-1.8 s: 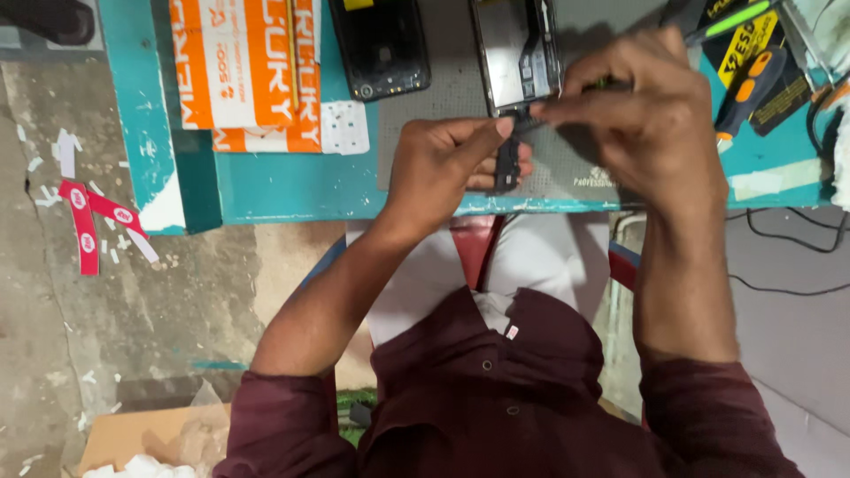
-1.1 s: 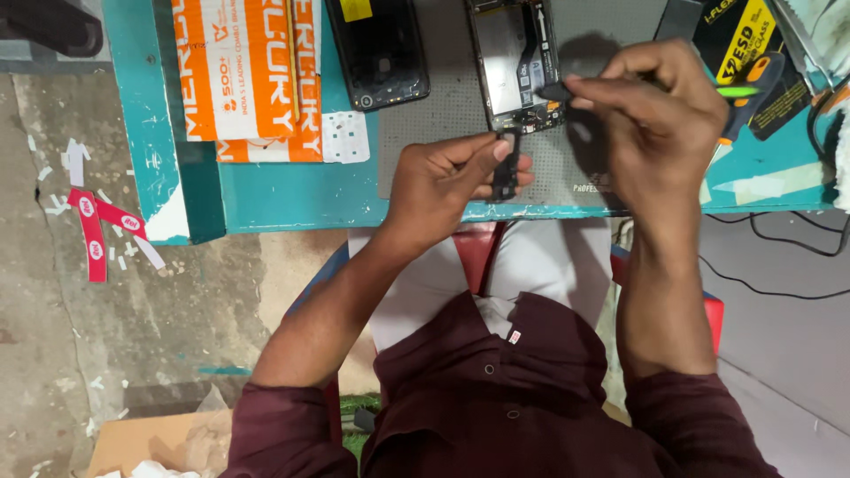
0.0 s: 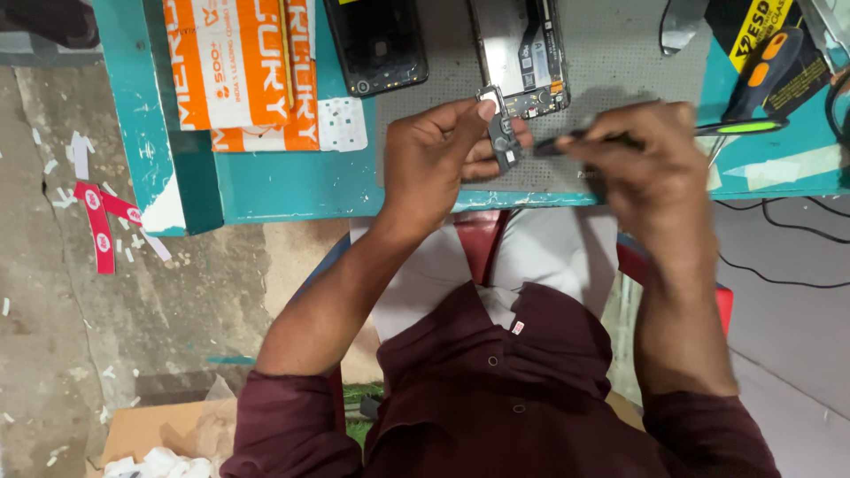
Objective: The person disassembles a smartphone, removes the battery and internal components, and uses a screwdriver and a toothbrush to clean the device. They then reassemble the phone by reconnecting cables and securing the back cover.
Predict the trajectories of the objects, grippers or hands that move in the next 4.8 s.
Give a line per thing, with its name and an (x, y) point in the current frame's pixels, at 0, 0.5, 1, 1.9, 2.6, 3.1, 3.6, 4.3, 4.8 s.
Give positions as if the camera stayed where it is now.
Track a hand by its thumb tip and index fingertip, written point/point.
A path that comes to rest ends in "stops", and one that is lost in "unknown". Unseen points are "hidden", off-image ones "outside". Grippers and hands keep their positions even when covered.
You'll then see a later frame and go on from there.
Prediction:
green and black toothbrush: (661, 134) (688, 144) (592, 180) (516, 185) (523, 183) (526, 245) (533, 259) (521, 224) (595, 202)
small black speaker module: (499, 130) (506, 129) (495, 130) (487, 134) (484, 140) (474, 131) (473, 124) (483, 151) (487, 162)
left hand: (486, 107)/(508, 107) (495, 110)/(512, 110) (488, 116)/(489, 125) (477, 125)/(482, 108) (474, 132)/(488, 110) (464, 124)/(478, 105) (467, 116)/(479, 100) (473, 138)/(487, 123) (483, 150)/(496, 133)
right hand: (589, 142)/(566, 150) (615, 141)/(598, 133) (569, 179)/(580, 156) (508, 135)/(525, 98) (512, 157)/(526, 127) (509, 197)/(516, 174) (505, 198)/(515, 171) (503, 170)/(510, 141) (541, 229)/(507, 223)

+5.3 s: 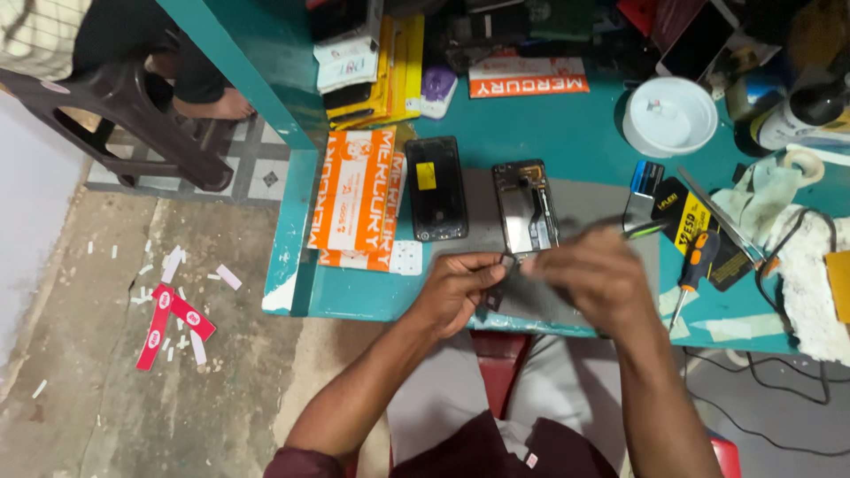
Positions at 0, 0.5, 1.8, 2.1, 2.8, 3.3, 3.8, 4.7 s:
green and black toothbrush: (591, 248) (602, 235) (584, 223) (601, 227) (578, 242) (623, 220) (560, 260) (614, 226)
left hand: (498, 275)/(508, 268) (494, 270)/(504, 263) (509, 280)/(519, 272) (516, 287)/(523, 278) (504, 271)/(517, 268) (496, 266)/(506, 258) (500, 270)/(512, 264) (500, 269)/(511, 264)
right hand: (554, 269)/(532, 264) (564, 247)/(545, 252) (565, 261)/(541, 259) (573, 259)/(549, 255) (551, 296)/(523, 286) (571, 260)/(547, 254) (547, 317)/(518, 310) (551, 282)/(536, 274)

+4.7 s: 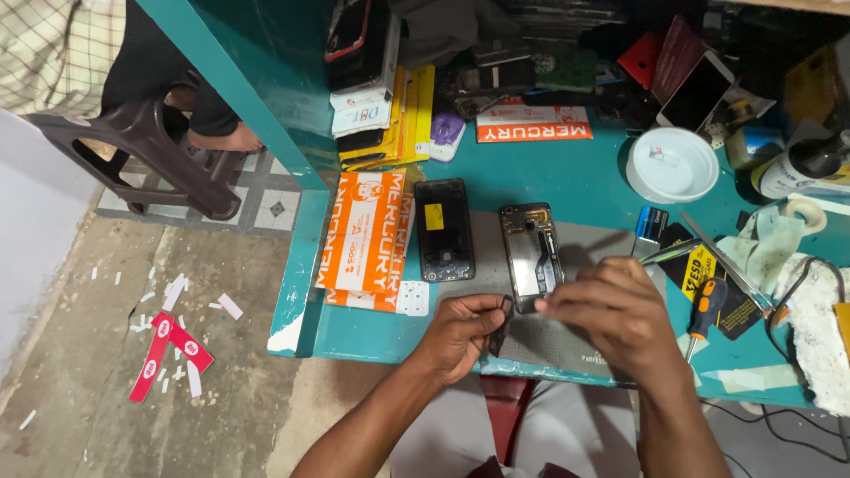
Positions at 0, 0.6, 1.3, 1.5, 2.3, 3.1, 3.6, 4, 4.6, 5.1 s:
green and black toothbrush: (614, 274) (571, 297) (581, 290) (616, 280) (585, 300) (624, 265) (591, 318) (570, 347) (567, 318) (568, 333)
small black speaker module: (499, 327) (506, 332) (507, 339) (506, 334) (508, 341) (508, 346) (508, 333) (495, 321) (497, 325) (500, 329)
left hand: (500, 312)/(512, 307) (504, 321)/(516, 319) (505, 327)/(518, 324) (506, 321)/(515, 317) (506, 328)/(515, 322) (511, 334)/(516, 325) (505, 321)/(510, 312) (490, 310)/(499, 309) (491, 314)/(501, 312) (495, 319)/(503, 318)
right hand: (554, 328)/(538, 322) (547, 350)/(526, 339) (552, 335)/(535, 333) (572, 317)/(553, 308) (552, 334)/(539, 336) (570, 303)/(559, 300) (556, 316)/(543, 292) (538, 371)/(517, 354) (537, 344)/(518, 331) (533, 354)/(520, 341)

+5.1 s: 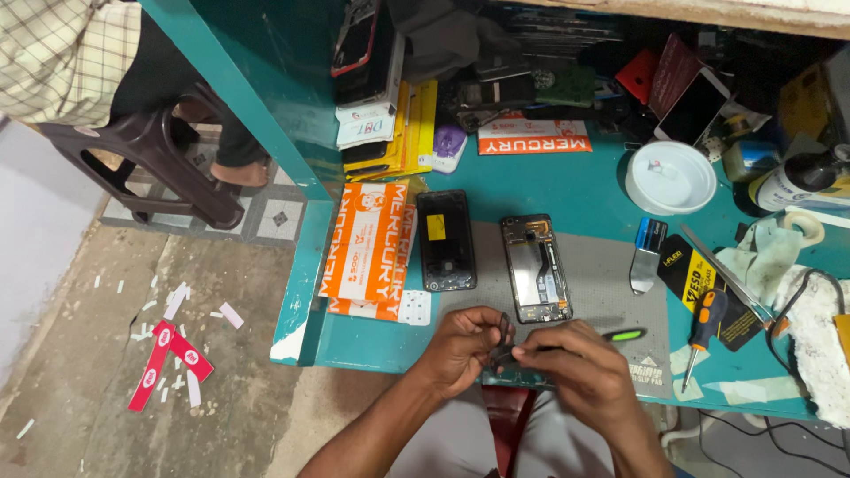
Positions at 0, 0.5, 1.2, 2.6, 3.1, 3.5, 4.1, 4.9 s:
green and black toothbrush: (568, 344) (566, 332) (560, 345) (562, 331) (600, 268) (540, 307) (553, 311) (599, 247)
small black speaker module: (501, 340) (498, 338) (497, 337) (495, 340) (502, 326) (504, 321) (503, 323) (518, 326)
left hand: (496, 330)/(504, 329) (490, 326)/(495, 322) (495, 327)/(503, 324) (490, 329)/(497, 328) (497, 320)/(498, 308) (496, 319)/(495, 302) (498, 320)/(499, 305) (509, 331)/(516, 317)
right hand: (534, 365)/(520, 351) (538, 341)/(523, 335) (528, 364)/(514, 357) (536, 349)/(520, 338) (574, 275)/(576, 262) (533, 323)/(520, 306) (534, 313)/(529, 310) (535, 333)/(535, 304)

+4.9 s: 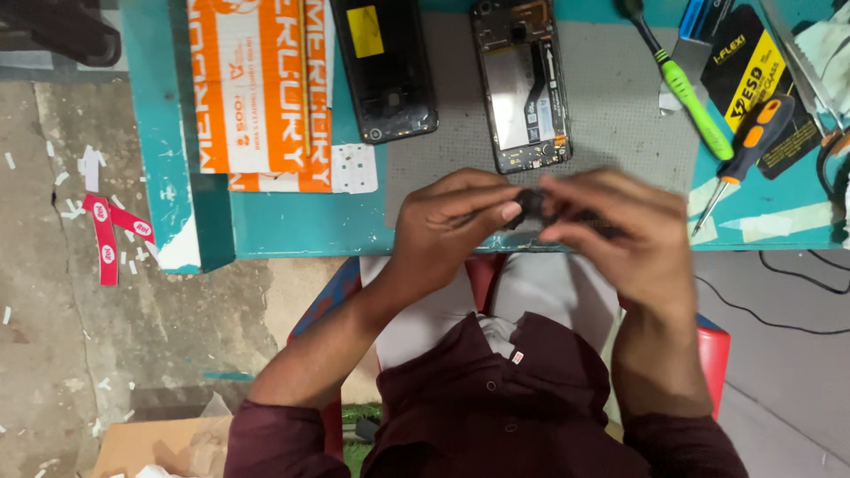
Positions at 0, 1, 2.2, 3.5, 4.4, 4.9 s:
small black speaker module: (522, 207) (534, 203) (615, 86) (533, 209) (547, 202) (552, 203)
opened smartphone with exposed battery: (522, 85) (522, 85) (521, 125) (518, 149) (532, 139) (531, 143)
left hand: (508, 213)/(520, 191) (514, 215)/(527, 182) (486, 160)/(509, 125) (498, 160)/(509, 144) (501, 189)/(512, 133) (501, 191)/(508, 131)
right hand: (547, 217)/(552, 177) (570, 209)/(579, 177) (504, 180)/(624, 76) (554, 225)/(561, 174) (570, 203)/(571, 190) (580, 212)/(597, 169)

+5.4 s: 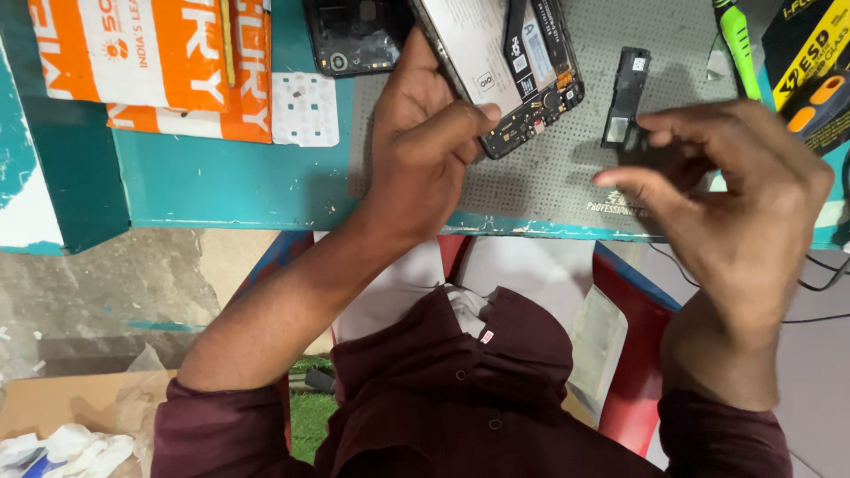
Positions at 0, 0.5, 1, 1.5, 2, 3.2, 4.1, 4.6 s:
small black speaker module: (626, 98) (620, 108) (657, 111) (778, 100) (727, 129) (588, 141) (573, 161) (601, 165)
opened smartphone with exposed battery: (491, 40) (497, 48) (493, 42) (485, 46) (501, 60) (553, 68) (560, 84) (581, 88)
left hand: (482, 109)/(487, 20) (478, 114)/(486, 20) (482, 112)/(478, 13) (481, 126)/(487, 27) (496, 137)/(496, 33) (540, 156)/(537, 55) (525, 149)/(554, 58) (536, 148)/(571, 70)
right hand: (607, 179)/(649, 120) (609, 201)/(683, 36) (632, 184)/(795, 29) outside/(779, 80) (814, 191)/(742, 113) (528, 186)/(594, 152) (601, 173)/(644, 151) (612, 174)/(686, 149)

